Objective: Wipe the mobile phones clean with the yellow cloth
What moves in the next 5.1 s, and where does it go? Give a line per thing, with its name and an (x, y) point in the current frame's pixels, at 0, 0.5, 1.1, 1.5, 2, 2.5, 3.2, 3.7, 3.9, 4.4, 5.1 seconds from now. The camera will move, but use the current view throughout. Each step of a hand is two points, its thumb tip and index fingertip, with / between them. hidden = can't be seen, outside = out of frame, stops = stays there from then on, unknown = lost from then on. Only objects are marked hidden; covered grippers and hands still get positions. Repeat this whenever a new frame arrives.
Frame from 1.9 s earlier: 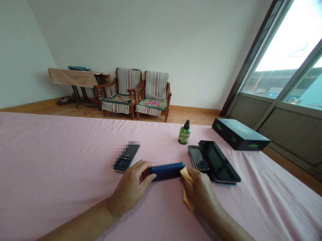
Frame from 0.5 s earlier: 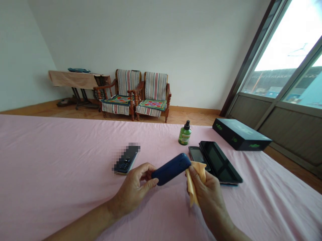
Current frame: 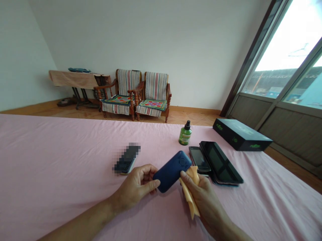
dark blue mobile phone: (172, 171) (172, 178) (173, 180) (174, 179) (174, 179) (173, 179) (176, 176) (173, 179) (170, 175) (167, 176) (166, 175)
yellow cloth: (190, 189) (191, 189) (192, 175) (174, 193) (180, 187) (188, 181) (168, 200) (191, 176) (191, 179) (179, 202) (173, 200)
left hand: (163, 182)/(162, 178) (165, 194)/(174, 180) (166, 195)/(172, 187) (168, 195)/(171, 192) (167, 194)/(169, 191) (167, 195)/(170, 190) (166, 191)/(167, 194) (165, 194)/(165, 192) (162, 186)/(166, 182) (163, 188)/(167, 179) (162, 185)/(166, 175)
right hand: (181, 171)/(179, 178) (179, 171)/(182, 185) (191, 174)/(184, 175) (180, 195)/(166, 176) (187, 191)/(173, 171) (192, 183)/(180, 169) (178, 202)/(160, 182) (195, 177)/(185, 166) (192, 176)/(183, 169) (181, 198)/(170, 177) (184, 198)/(175, 177)

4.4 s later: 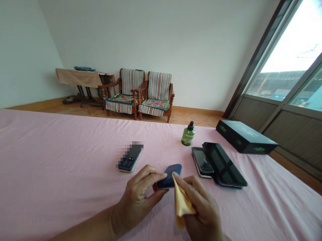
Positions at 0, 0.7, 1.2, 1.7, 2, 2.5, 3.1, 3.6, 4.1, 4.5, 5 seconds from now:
dark blue mobile phone: (170, 175) (169, 174) (174, 174) (169, 171) (169, 171) (168, 172) (168, 172) (170, 173) (169, 175) (171, 186) (170, 187)
yellow cloth: (182, 202) (177, 199) (165, 210) (189, 191) (177, 209) (177, 208) (180, 205) (177, 212) (184, 196) (193, 180) (191, 181)
left hand: (166, 187)/(170, 178) (165, 184)/(170, 175) (165, 184)/(173, 179) (163, 180)/(168, 174) (164, 181)/(167, 175) (164, 183)/(168, 179) (165, 182)/(167, 179) (165, 185)/(169, 181) (163, 186)/(168, 182) (158, 209)/(171, 210) (168, 219)/(168, 163)
right hand: (185, 198)/(173, 176) (187, 198)/(179, 176) (170, 206)/(159, 187) (199, 193)/(184, 172) (186, 204)/(173, 186) (191, 208)/(173, 186) (190, 202)/(173, 186) (183, 203)/(168, 188) (196, 196)/(180, 174) (199, 186)/(184, 169) (187, 172)/(179, 169)

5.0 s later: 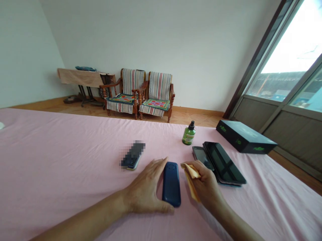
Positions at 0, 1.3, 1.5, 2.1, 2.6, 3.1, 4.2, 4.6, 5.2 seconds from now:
yellow cloth: (192, 178) (184, 199) (187, 209) (179, 170) (182, 192) (184, 207) (173, 182) (176, 207) (185, 189)
left hand: (170, 214)/(170, 161) (175, 220)/(172, 165) (175, 221)/(172, 166) (174, 221)/(172, 164) (175, 221)/(170, 160) (175, 221)/(171, 160) (173, 221)/(168, 155) (173, 221)/(174, 166) (173, 222)/(173, 166)
right hand: (188, 170)/(180, 166) (184, 196)/(176, 202) (184, 205)/(176, 210) (182, 170)/(171, 169) (180, 191)/(169, 191) (183, 202)/(169, 199) (177, 184)/(164, 182) (174, 205)/(163, 204) (185, 192)/(174, 190)

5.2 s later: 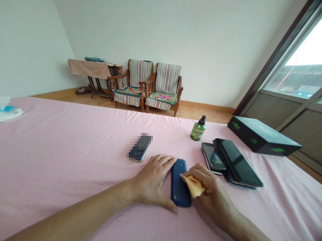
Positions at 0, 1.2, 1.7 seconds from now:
yellow cloth: (194, 185) (189, 215) (190, 187)
right hand: (193, 189)/(182, 185) (186, 207)/(177, 217) (190, 187)/(178, 186)

